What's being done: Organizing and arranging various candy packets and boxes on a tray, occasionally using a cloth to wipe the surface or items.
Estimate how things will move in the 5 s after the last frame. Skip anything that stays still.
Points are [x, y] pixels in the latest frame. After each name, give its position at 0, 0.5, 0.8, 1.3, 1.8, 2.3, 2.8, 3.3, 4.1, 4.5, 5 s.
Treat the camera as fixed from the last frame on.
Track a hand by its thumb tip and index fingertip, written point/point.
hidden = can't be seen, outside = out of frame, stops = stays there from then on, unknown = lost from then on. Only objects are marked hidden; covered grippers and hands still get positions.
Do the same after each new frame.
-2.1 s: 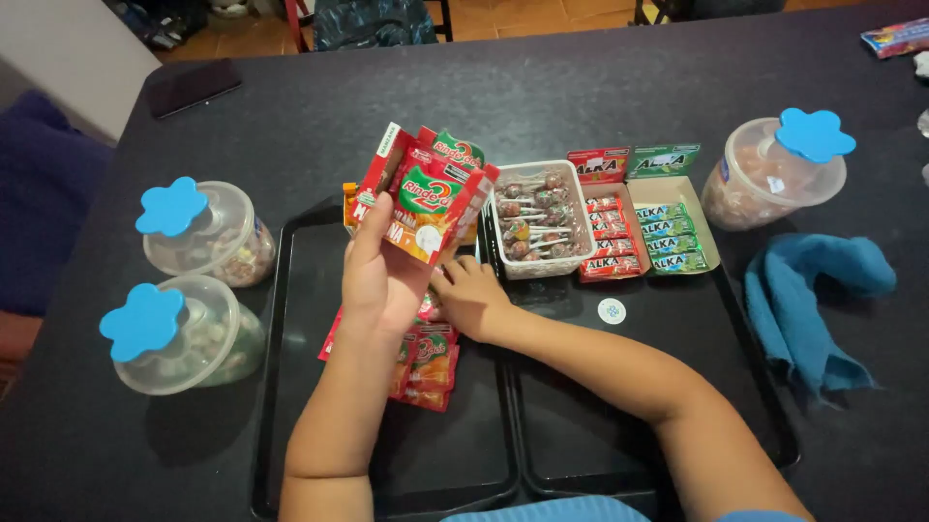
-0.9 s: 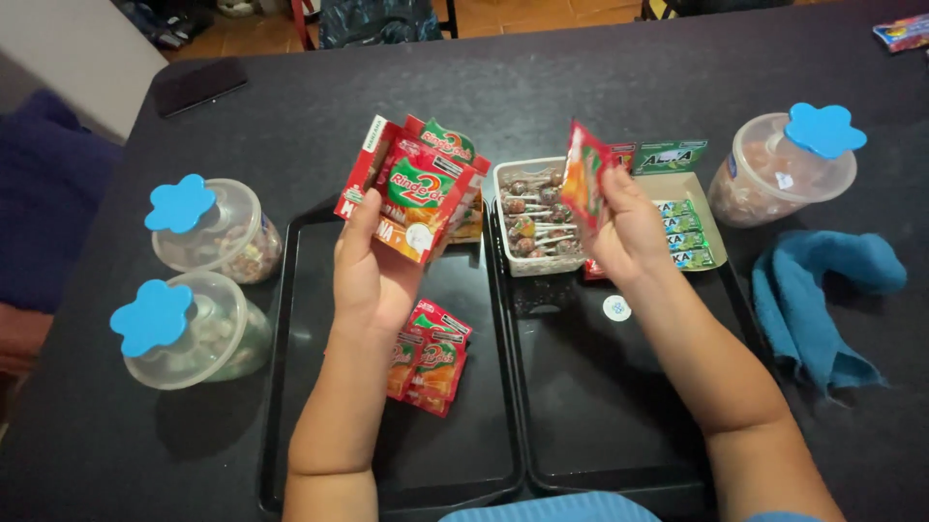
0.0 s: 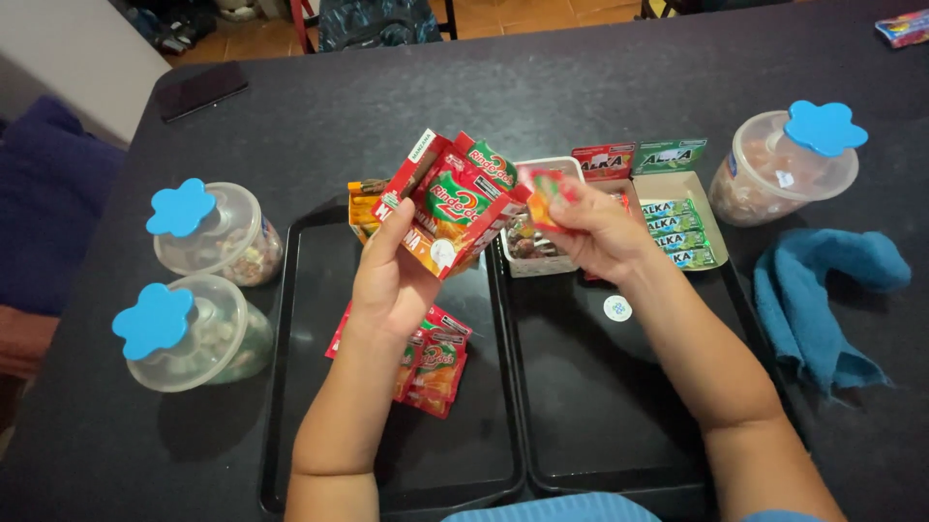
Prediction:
red Rinde2 display box: [449, 210] [500, 238] [501, 242] [512, 254] [510, 241] [422, 200] [433, 201] [391, 195] [497, 231] [502, 236] [436, 201]
red Rinde2 sachet: [549, 200] [585, 177] [550, 205] [567, 218] [527, 229] hidden hidden hidden hidden hidden hidden
red Rinde2 sachet: [438, 365] [438, 365] [438, 365] [438, 365] [438, 365] [438, 365] [437, 346] [529, 246] [574, 159] [510, 226] hidden
left hand: [404, 201]/[422, 185] [481, 223]/[477, 202] [483, 225]/[476, 202] [493, 233]/[474, 209] [491, 224]/[483, 209] [386, 192]/[397, 180] [397, 191]/[410, 179] [350, 185]/[367, 174] [473, 221]/[451, 198] [477, 223]/[462, 204] [405, 198]/[412, 186]
right hand: [552, 205]/[544, 177] [585, 180]/[624, 124] [562, 210]/[579, 134] [587, 214]/[580, 142] [566, 220]/[549, 217] [454, 351]/[446, 301] [441, 360]/[423, 312] [549, 230]/[542, 210] [606, 160]/[618, 118] [555, 207]/[526, 188] [442, 342]/[434, 292]

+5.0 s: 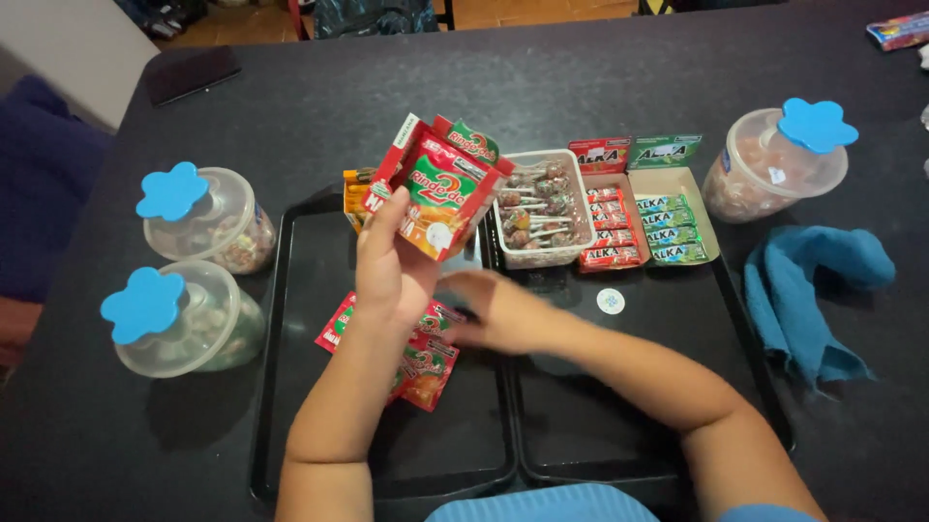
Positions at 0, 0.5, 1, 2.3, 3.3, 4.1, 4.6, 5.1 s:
red Rinde2 display box: [437, 193] [445, 198] [444, 197] [454, 204] [495, 237] [409, 193] [396, 188] [412, 193]
red Rinde2 sachet: [425, 371] [433, 349] [456, 327] [596, 131] [505, 222] hidden hidden hidden
red Rinde2 sachet: [436, 320] [436, 320] [436, 320] [436, 320] [436, 320] [444, 316] [464, 311] [610, 123]
left hand: [405, 189]/[412, 177] [419, 192]/[419, 183] [420, 193]/[419, 185] [435, 194]/[418, 172] [481, 221]/[456, 197] [386, 184]/[383, 174] [370, 181]/[371, 175] [387, 185]/[385, 176]
right hand: [439, 335]/[432, 285] [435, 332]/[435, 312] [463, 321]/[447, 297] [614, 140]/[611, 119] [538, 194]/[516, 182] [457, 359]/[435, 287] [465, 309]/[463, 291] [625, 137]/[622, 121]

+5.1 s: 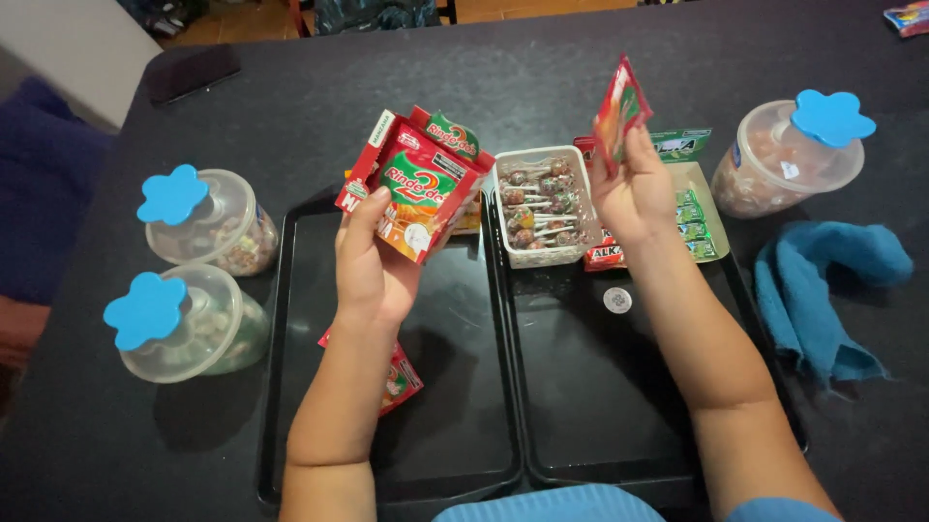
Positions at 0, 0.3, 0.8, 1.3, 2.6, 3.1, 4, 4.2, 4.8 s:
red Rinde2 display box: [414, 191] [447, 203] [489, 237] [497, 235] [362, 191] [424, 212] [431, 215] [427, 214] [399, 203]
red Rinde2 sachet: [620, 116] [602, 126] [532, 185] [511, 213] hidden hidden hidden hidden hidden
red Rinde2 sachet: [344, 329] [344, 329] [344, 329] [344, 329] hidden hidden [398, 372] [401, 360] [465, 292]
left hand: [388, 184]/[386, 174] [428, 198]/[411, 176] [477, 217]/[445, 189] [481, 220]/[452, 193] [336, 189]/[317, 163] [405, 218]/[373, 170] [411, 213]/[383, 167] [408, 212]/[380, 169] [379, 206]/[346, 166]
right hand: [634, 129]/[630, 113] [623, 128]/[618, 112] [557, 181]/[564, 125] [540, 210]/[524, 177] [379, 424]/[370, 361] [354, 382]/[362, 361] [416, 380]/[398, 331] [414, 382]/[385, 312] [486, 299]/[474, 284]

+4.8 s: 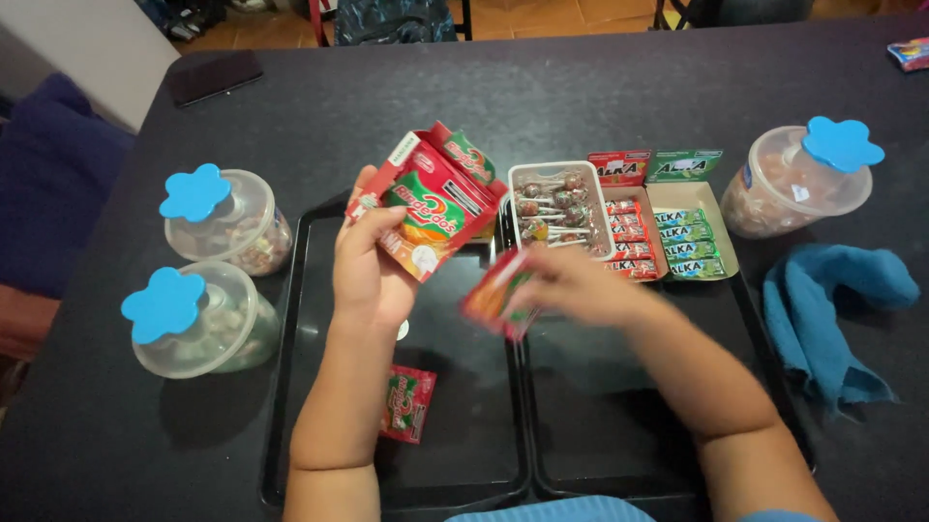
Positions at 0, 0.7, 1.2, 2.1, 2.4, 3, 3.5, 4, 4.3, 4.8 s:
red Rinde2 display box: [425, 207] [487, 235] [518, 257] [536, 275] [546, 293] [302, 187] [339, 192] [404, 202] [415, 206] [496, 233]
red Rinde2 sachet: [501, 294] [637, 164] [595, 209] [546, 271] hidden hidden hidden hidden hidden hidden
red Rinde2 sachet: [405, 403] [405, 403] [405, 403] [405, 403] [405, 403] [405, 403] [385, 371] [472, 309] [600, 154] [664, 190]
left hand: [407, 209]/[375, 169] [472, 230]/[444, 189] [503, 249]/[475, 209] [507, 229]/[515, 223] [544, 239]/[574, 242] [209, 189]/[260, 141] [248, 178]/[275, 158] [328, 177]/[350, 160] [343, 183]/[366, 166] [445, 193]/[465, 183]
right hand: [507, 306]/[495, 290] [655, 152]/[656, 135] [601, 179]/[615, 152] [589, 357]/[560, 307] [575, 404]/[522, 318] [451, 463]/[401, 391] [408, 411]/[380, 384] [493, 283]/[483, 268] [632, 163]/[635, 136] [679, 143]/[665, 147]

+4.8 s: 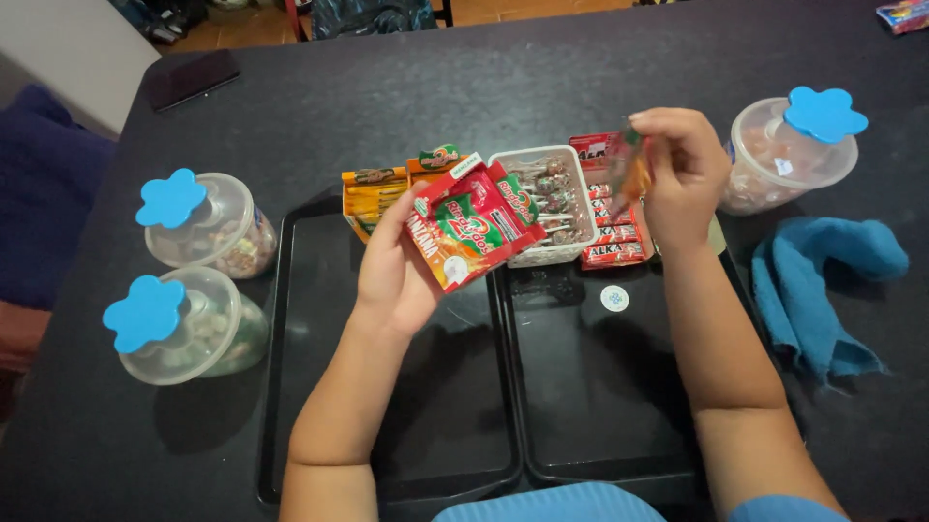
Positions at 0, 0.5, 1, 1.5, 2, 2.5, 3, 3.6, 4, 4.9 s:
red Rinde2 display box: [470, 225] [461, 223] [462, 225] [470, 229] [473, 232] [493, 246] [502, 249] [476, 227] [515, 214] [311, 268]
red Rinde2 sachet: [630, 174] [578, 193] [687, 77] [664, 87] [662, 117] [562, 196] [506, 238] hidden hidden hidden
left hand: [415, 187]/[437, 176] [400, 190]/[422, 177] [406, 188]/[428, 179] [413, 193]/[427, 187] [420, 196]/[431, 191] [442, 214]/[447, 200] [452, 223]/[457, 214] [400, 229]/[421, 204] [467, 236]/[459, 201] [326, 286]/[270, 254]
right hand: [650, 124]/[635, 129] [585, 192]/[596, 129] [677, 108]/[677, 98] [644, 120]/[710, 64] [697, 99]/[703, 88] [586, 164]/[588, 144] [526, 273]/[527, 197] [513, 290]/[565, 146] [512, 268]/[600, 129] [447, 366]/[444, 347]

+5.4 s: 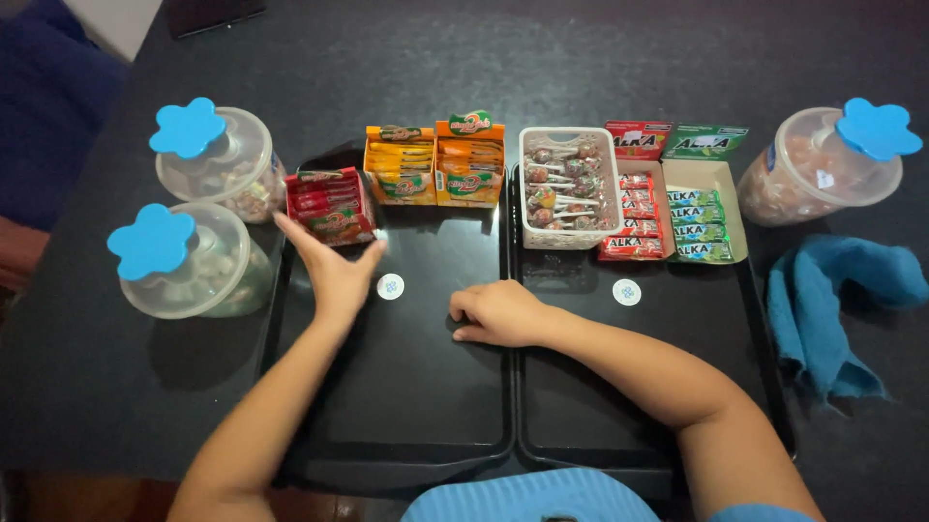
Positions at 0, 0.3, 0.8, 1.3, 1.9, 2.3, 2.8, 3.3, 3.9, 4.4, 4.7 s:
red Rinde2 display box: [331, 209] [326, 191] [322, 174] [329, 166] stops
yellow Rinde2 display box: [399, 167] [399, 167] [399, 167] [399, 167] [405, 164] [392, 203] [455, 269] [452, 299] [453, 301] [429, 262] [425, 260]
left hand: [385, 247]/[278, 215] [369, 216]/[269, 184] [373, 198]/[272, 168] [392, 206]/[310, 170] [448, 195]/[361, 150] [430, 231]/[333, 185] [468, 328]/[380, 232] [486, 349]/[474, 303] [479, 354]/[467, 297] [447, 311]/[413, 256] [442, 310]/[417, 253]
right hand: [459, 332]/[457, 315] [460, 334]/[457, 314] [458, 332]/[460, 315] [460, 333]/[460, 314] [461, 334]/[461, 315] [460, 333]/[460, 308] [451, 325]/[470, 239] [465, 343]/[467, 273] [460, 344]/[473, 258] [439, 295]/[447, 251] [430, 261]/[438, 251]

